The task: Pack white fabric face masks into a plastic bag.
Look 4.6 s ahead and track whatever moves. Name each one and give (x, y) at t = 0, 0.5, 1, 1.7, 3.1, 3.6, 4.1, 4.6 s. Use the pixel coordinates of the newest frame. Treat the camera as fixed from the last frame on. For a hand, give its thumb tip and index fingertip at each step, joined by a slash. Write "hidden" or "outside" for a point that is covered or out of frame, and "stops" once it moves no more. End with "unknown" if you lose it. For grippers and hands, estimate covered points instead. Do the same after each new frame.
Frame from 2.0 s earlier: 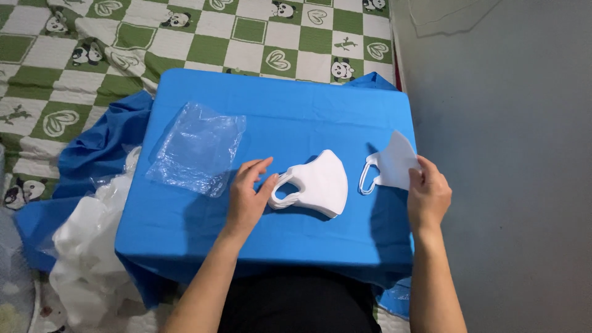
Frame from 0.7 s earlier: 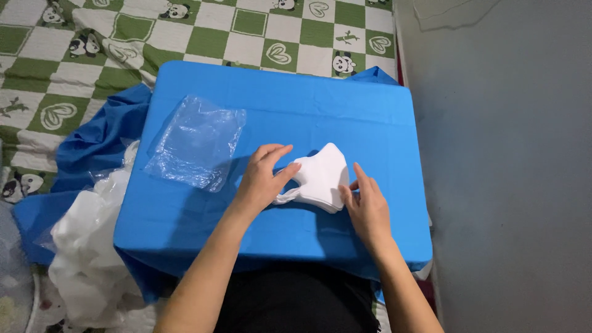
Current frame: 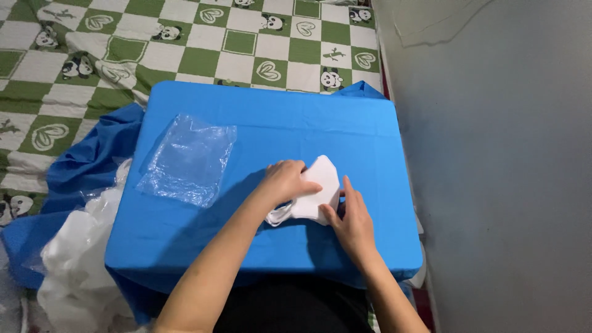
stack of white face masks: (313, 191) (312, 201) (310, 203) (310, 205) (311, 211) (297, 234) stops
clear plastic bag: (189, 160) (189, 160) (189, 160) (189, 160) (189, 160) (189, 160) (189, 160) (211, 161)
left hand: (319, 189)/(304, 176) (309, 216)/(302, 184) (312, 218)/(301, 192) (313, 219)/(306, 194) (312, 223)/(311, 197) (261, 252)/(270, 219) (184, 187)/(193, 159) (186, 168)/(194, 163)
right hand: (322, 207)/(347, 178) (324, 222)/(326, 182) (318, 226)/(327, 182) (321, 222)/(335, 184) (322, 223)/(334, 185) (325, 232)/(336, 196) (317, 232)/(325, 202) (315, 232)/(322, 202)

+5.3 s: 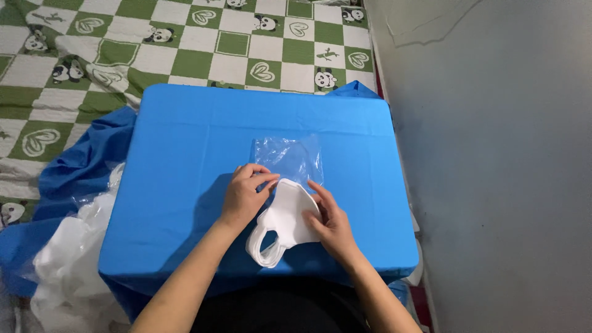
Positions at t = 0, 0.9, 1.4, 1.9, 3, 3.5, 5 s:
stack of white face masks: (289, 217) (285, 216) (287, 213) (284, 208) (286, 197) (286, 197) (276, 165)
clear plastic bag: (288, 163) (288, 164) (292, 163) (290, 162) (289, 163) (286, 166) (273, 175)
left hand: (274, 183)/(278, 178) (277, 176)/(281, 165) (289, 199)/(263, 172) (284, 195)/(278, 188) (262, 201)/(257, 169) (263, 205)/(273, 176) (247, 211)/(253, 180)
right hand: (306, 217)/(310, 184) (297, 214)/(285, 200) (304, 208)/(297, 190) (292, 224)/(296, 188) (307, 208)/(291, 182) (303, 207)/(288, 182) (296, 193)/(281, 168)

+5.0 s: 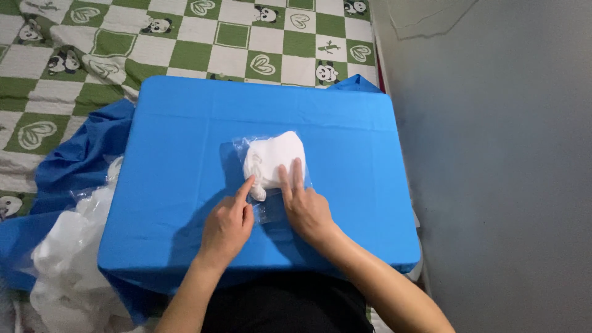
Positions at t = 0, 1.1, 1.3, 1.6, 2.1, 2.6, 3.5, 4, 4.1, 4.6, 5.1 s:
left hand: (246, 208)/(253, 176) (277, 206)/(279, 191) (272, 198)/(264, 168) (260, 194)/(263, 168) (271, 197)/(266, 162) (274, 193)/(280, 161) (266, 187)/(278, 161) (269, 187)/(272, 157) (269, 187)/(273, 157) (267, 188)/(275, 162) (262, 200)/(271, 185)
right hand: (296, 190)/(281, 164) (293, 200)/(287, 179) (297, 207)/(291, 193) (287, 193)/(297, 167) (288, 190)/(286, 170) (292, 192)/(285, 174) (294, 198)/(290, 170) (277, 168)/(289, 138) (278, 168)/(291, 138) (281, 169)/(295, 139) (318, 218)/(300, 187)

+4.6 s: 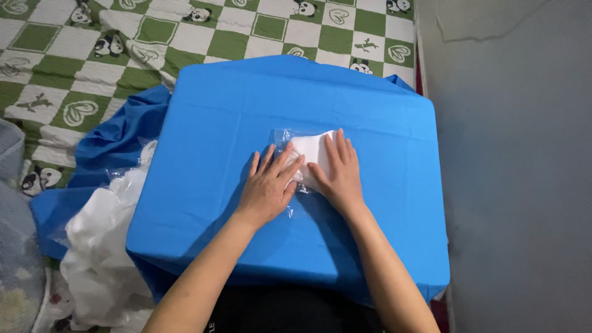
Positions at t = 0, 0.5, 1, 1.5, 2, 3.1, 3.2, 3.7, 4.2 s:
stack of white face masks: (312, 159) (317, 155) (315, 159) (313, 159) (315, 160) (274, 209) (229, 197) (110, 202) (107, 204)
clear plastic bag: (309, 167) (314, 164) (313, 167) (310, 160) (313, 160) (269, 210) (226, 198) (107, 203) (104, 205)
left hand: (294, 184)/(305, 158) (289, 195)/(300, 182) (287, 189)/(294, 188) (288, 184)/(283, 183) (290, 182)/(272, 152) (248, 251)/(254, 215) (198, 245)/(205, 211) (107, 235)/(113, 232) (118, 240)/(95, 234)
right hand: (309, 166)/(327, 136) (344, 219)/(330, 187) (345, 200)/(335, 197) (346, 190)/(343, 189) (339, 183)/(344, 183) (322, 218)/(303, 215) (344, 217)/(325, 199) (451, 294)/(460, 291) (411, 309)/(435, 304)

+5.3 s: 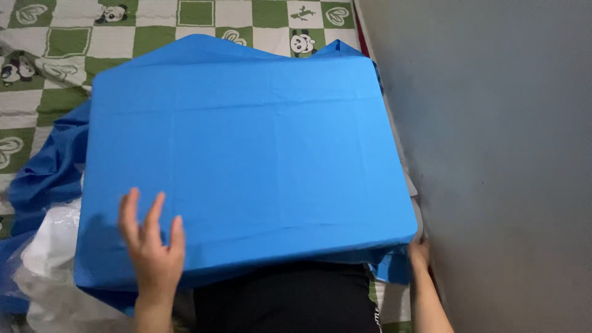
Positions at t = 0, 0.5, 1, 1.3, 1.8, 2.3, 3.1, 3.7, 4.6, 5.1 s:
stack of white face masks: hidden hidden (470, 230) (396, 189) (303, 191) (291, 182) (356, 142) (363, 138) (346, 139) (346, 139)
clear plastic bag: hidden hidden (465, 228) (394, 185) (311, 179) (196, 129) (140, 157) (130, 151) stops
white face mask: hidden hidden hidden hidden hidden hidden hidden hidden (319, 156) (278, 160)
left hand: (179, 218)/(164, 195) (199, 219)/(186, 197) (210, 219)/(198, 196) (317, 233)/(313, 168) (291, 179)/(300, 167) (175, 83)/(176, 68) (190, 180)/(190, 152) (195, 178)/(198, 160) (282, 197)/(255, 148) (232, 175)/(237, 164)
right hand: (410, 237)/(423, 238) (419, 241)/(425, 243) (497, 261)/(505, 250) (416, 225)/(429, 194) (311, 209)/(326, 171) (314, 192)/(318, 183) (373, 143)/(389, 135) (384, 141)/(399, 134) (355, 178)/(357, 169) (302, 174)/(294, 158)

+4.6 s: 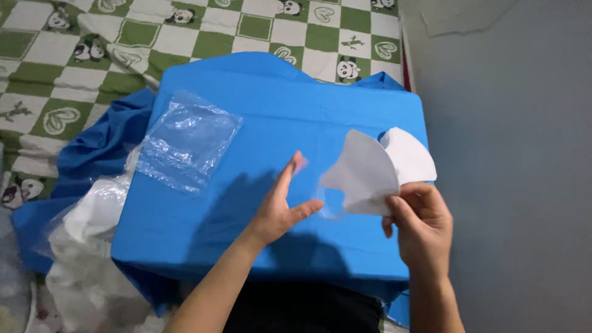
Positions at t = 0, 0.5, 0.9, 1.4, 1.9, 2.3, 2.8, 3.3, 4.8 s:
white face mask: (363, 174) (315, 172) (313, 175) stops
white face mask: hidden hidden hidden hidden hidden (412, 153) (378, 172) (317, 173) (316, 177)
left hand: (319, 207)/(298, 157) (270, 179)/(277, 170) (268, 183)/(272, 176) (277, 184)/(273, 173) (276, 185)/(273, 175) (276, 184)/(274, 175) (291, 187)/(283, 160) (278, 180)/(280, 163) (279, 183)/(278, 174)
right hand: (396, 200)/(399, 192) (336, 189)/(331, 172) (332, 191)/(330, 179) (371, 183)/(373, 173) (415, 164)/(430, 157) (431, 161)/(439, 154) (407, 183)/(406, 179) (342, 184)/(345, 159) (419, 159)/(432, 156)

